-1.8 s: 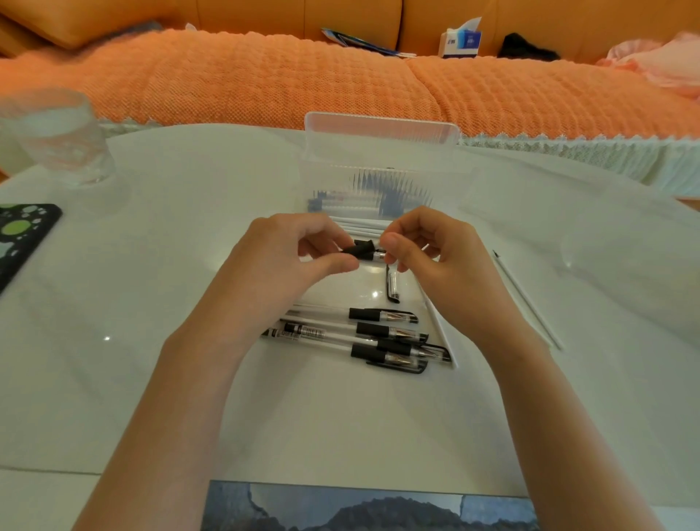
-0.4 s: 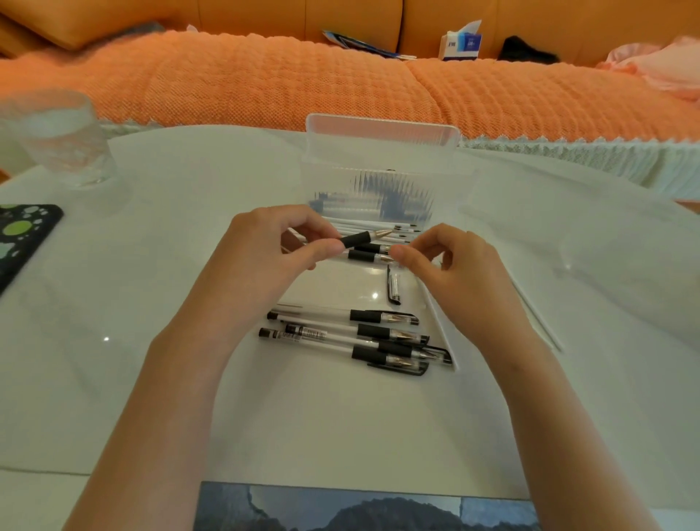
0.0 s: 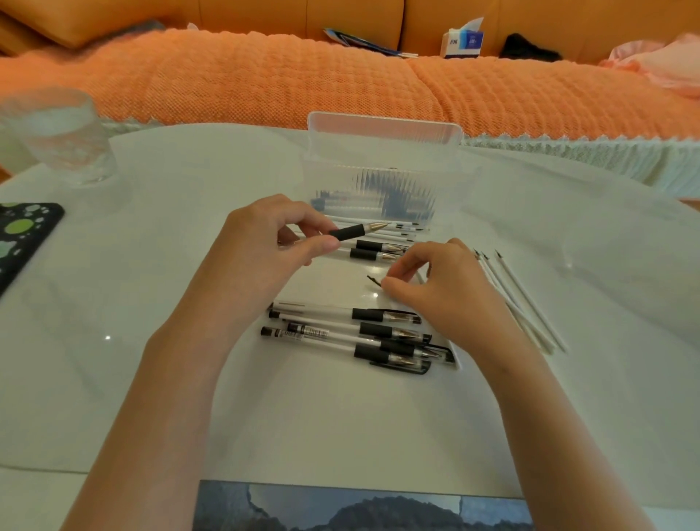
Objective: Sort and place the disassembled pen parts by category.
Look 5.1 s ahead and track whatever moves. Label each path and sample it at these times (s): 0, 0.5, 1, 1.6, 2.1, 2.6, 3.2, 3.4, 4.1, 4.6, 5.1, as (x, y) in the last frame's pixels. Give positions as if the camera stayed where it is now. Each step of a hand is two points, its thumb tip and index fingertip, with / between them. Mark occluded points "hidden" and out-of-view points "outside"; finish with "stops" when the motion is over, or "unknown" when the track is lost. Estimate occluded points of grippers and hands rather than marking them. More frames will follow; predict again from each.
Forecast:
clear gel pen with black grip: (341, 234) (342, 239) (353, 245) (357, 235) (345, 221) (385, 146) hidden hidden hidden hidden hidden
clear pen cap with black clip: (376, 282) (412, 238) (390, 243) (389, 232) (383, 214) (418, 143) hidden hidden hidden hidden hidden
clear gel pen with black grip: (355, 253) (355, 253) (355, 253) (355, 253) (355, 253) (355, 253) (362, 249) (364, 248) (370, 241) (356, 249) (322, 250)
clear pen cap with black clip: (388, 257) (388, 257) (388, 257) (388, 257) (388, 257) (388, 257) (395, 247) (416, 227) (399, 240) (397, 245) (389, 268)
left hand: (341, 238)/(343, 230) (340, 243)/(346, 235) (347, 248)/(357, 241) (348, 233)/(355, 233) (343, 225)/(348, 217) (378, 150)/(381, 143) (390, 137)/(402, 142) (411, 221)/(412, 201) (386, 250)/(385, 252) (389, 242)/(383, 241) (349, 259)/(341, 244)
right hand: (381, 275)/(385, 276) (420, 238)/(404, 230) (392, 248)/(382, 238) (388, 234)/(380, 220) (391, 260)/(393, 250) (386, 262)/(387, 258) (398, 242)/(396, 241) (410, 223)/(408, 224) (400, 230)/(396, 232) (400, 234)/(397, 235) (400, 261)/(399, 255)

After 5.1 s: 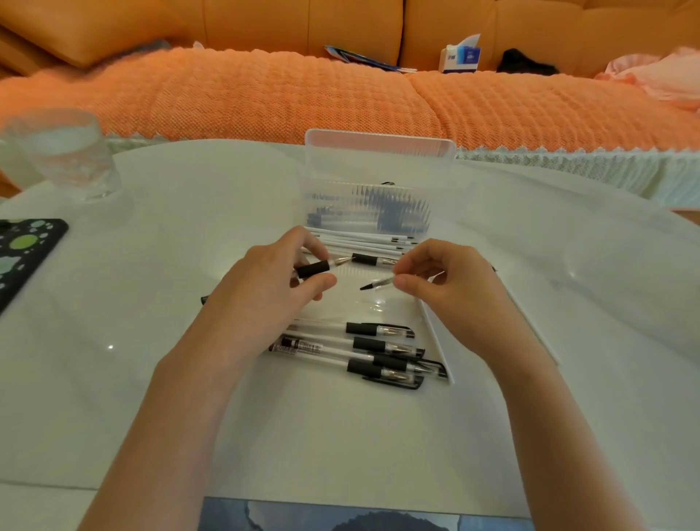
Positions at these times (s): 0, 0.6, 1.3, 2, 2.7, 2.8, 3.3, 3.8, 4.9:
clear gel pen with black grip: (310, 269) (322, 277) (337, 276) (352, 271) (342, 272) (342, 272) (345, 271) (349, 265) (352, 262)
clear pen cap with black clip: (381, 284) (368, 302) stops
small metal pen tip cone: (341, 261) (356, 275) (369, 274) (374, 269) (377, 268) (378, 268) (384, 266) (385, 260) (381, 290)
left hand: (342, 274)/(334, 259) (353, 285)/(347, 274) (359, 291)/(353, 262) (359, 273)/(355, 265) (362, 282)/(361, 259) (358, 286)/(353, 261) (364, 284)/(358, 262) (342, 262)/(343, 278) (352, 269)/(354, 270)
right hand: (393, 275)/(392, 270) (358, 272)/(357, 263) (365, 271)/(362, 273) (371, 267)/(369, 264) (374, 269)/(374, 262) (373, 269)/(372, 263) (377, 269)/(376, 260) (391, 261)/(390, 252) (409, 224)/(395, 228)

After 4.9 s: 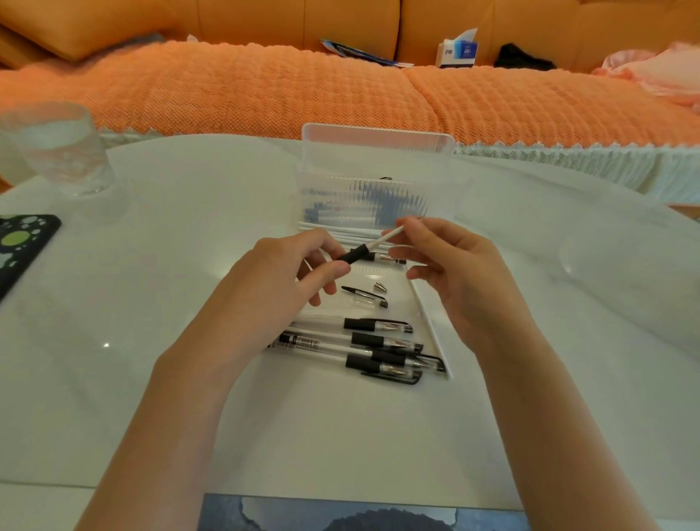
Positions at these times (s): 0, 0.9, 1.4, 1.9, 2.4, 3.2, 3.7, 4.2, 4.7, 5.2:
clear gel pen with black grip: (351, 256) (345, 261) (342, 260) (331, 252) (293, 221) (285, 222) (279, 241) (330, 269) (330, 264) (324, 272)
white pen refill: (385, 238) (445, 257) hidden hidden hidden hidden hidden hidden hidden hidden
white pen refill: hidden (364, 247) (364, 247) (365, 240) (365, 215) (363, 225) (363, 247) (358, 268) (364, 259) hidden
left hand: (350, 264)/(352, 265) (341, 266)/(343, 266) (337, 265)/(342, 267) (328, 257)/(330, 260) (286, 230)/(296, 234) (277, 231)/(287, 233) (279, 247)/(288, 240) (350, 275)/(355, 262) (360, 263)/(379, 254) (371, 269)/(368, 268)
right hand: (408, 219)/(393, 223) (443, 259)/(447, 261) (410, 244)/(402, 235) (418, 242)/(414, 248) (425, 238)/(423, 242) (424, 243)/(420, 245) (432, 254)/(425, 257) (366, 264)/(365, 263) (391, 237)/(383, 255) (372, 258)/(369, 264)

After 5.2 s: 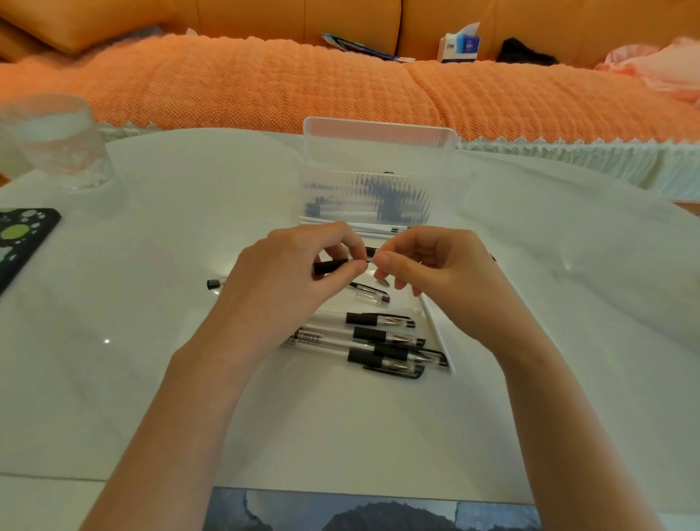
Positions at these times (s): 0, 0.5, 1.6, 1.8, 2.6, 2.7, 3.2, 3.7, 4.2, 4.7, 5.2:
small metal pen tip cone: (382, 279) (382, 279) (382, 279) (381, 276) (374, 259) (376, 257) (362, 262) stops
left hand: (373, 263)/(370, 262) (356, 252)/(351, 260) (352, 266)/(350, 260) (353, 266)/(350, 261) (351, 270)/(351, 259) (348, 268)/(349, 257) (355, 270)/(354, 259) (356, 271)/(357, 260) (355, 260)/(357, 267) (359, 276)/(358, 260) (361, 272)/(359, 258)
right hand: (375, 252)/(371, 258) (399, 251)/(397, 251) (377, 270)/(380, 266) (377, 271)/(376, 271) (372, 258)/(373, 253) (376, 256)/(376, 251) (363, 259)/(361, 257) (355, 265)/(355, 252) (358, 262)/(359, 258) (348, 271)/(353, 264) (356, 260)/(356, 261)

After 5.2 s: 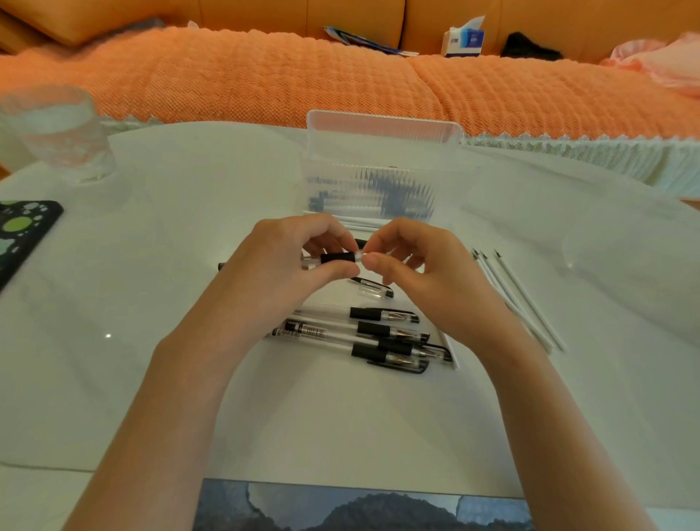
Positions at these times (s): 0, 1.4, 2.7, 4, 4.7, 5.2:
clear gel pen with black grip: (330, 258) (334, 247) (346, 254) (390, 167) hidden hidden
clear pen cap with black clip: (373, 288) (373, 288) (378, 253) (429, 164) hidden hidden
clear gel pen with black grip: (361, 243) (361, 243) (361, 243) (361, 243) (362, 228) (363, 250)
clear pen cap with black clip: (389, 246) (389, 246) (389, 246) (389, 246) (394, 230) (386, 247)
left hand: (366, 266)/(364, 252) (337, 256)/(340, 248) (340, 257)/(350, 253) (385, 171)/(395, 161) (398, 139)/(404, 145) (393, 250)/(389, 237)
right hand: (361, 254)/(360, 255) (372, 244)/(375, 251) (375, 258)/(373, 249) (390, 236)/(387, 232) (401, 227)/(393, 226) (394, 231)/(381, 243)

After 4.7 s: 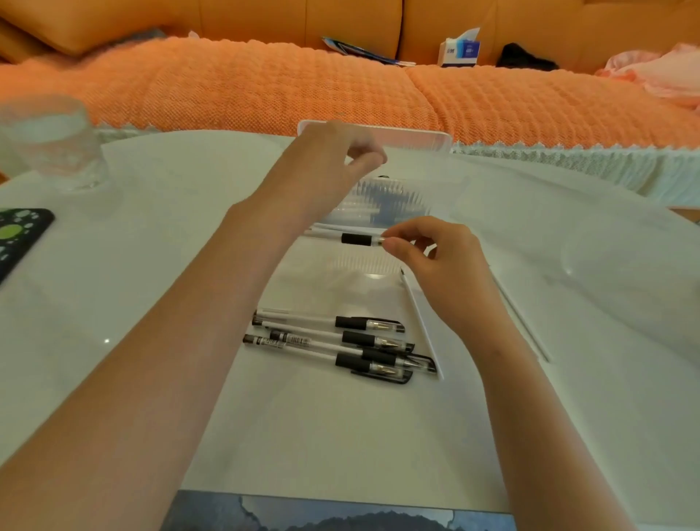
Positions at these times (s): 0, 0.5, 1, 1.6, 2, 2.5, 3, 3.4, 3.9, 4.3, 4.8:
clear gel pen with black grip: (345, 238) (344, 260) (329, 270) (305, 266) (311, 270) (316, 272) (319, 269) (341, 265) (338, 263) (340, 262) (326, 246)
clear pen cap with black clip: (378, 240) (369, 256) (361, 261) (356, 294) stops
small metal pen tip cone: hidden hidden hidden (339, 259) (345, 269) (353, 267) (359, 264) (361, 261) (363, 259) (369, 256) (367, 276)
left hand: (383, 150)/(390, 155) (377, 260)/(375, 246) (377, 261)/(358, 266) (333, 272)/(322, 252) (343, 278)/(335, 265) (356, 284)/(344, 250) (347, 280)/(334, 258) (343, 264)/(340, 258) (333, 258)/(335, 272) (336, 259)/(332, 273) (320, 249)/(319, 265)
right hand: (387, 236)/(380, 236) (379, 241)/(366, 253) (371, 252)/(360, 259) (356, 295)/(350, 284) (344, 262)/(341, 269) (351, 264)/(349, 264) (355, 267)/(353, 259) (358, 265)/(355, 258) (362, 259)/(356, 253) (367, 257)/(364, 251) (363, 273)/(362, 273)

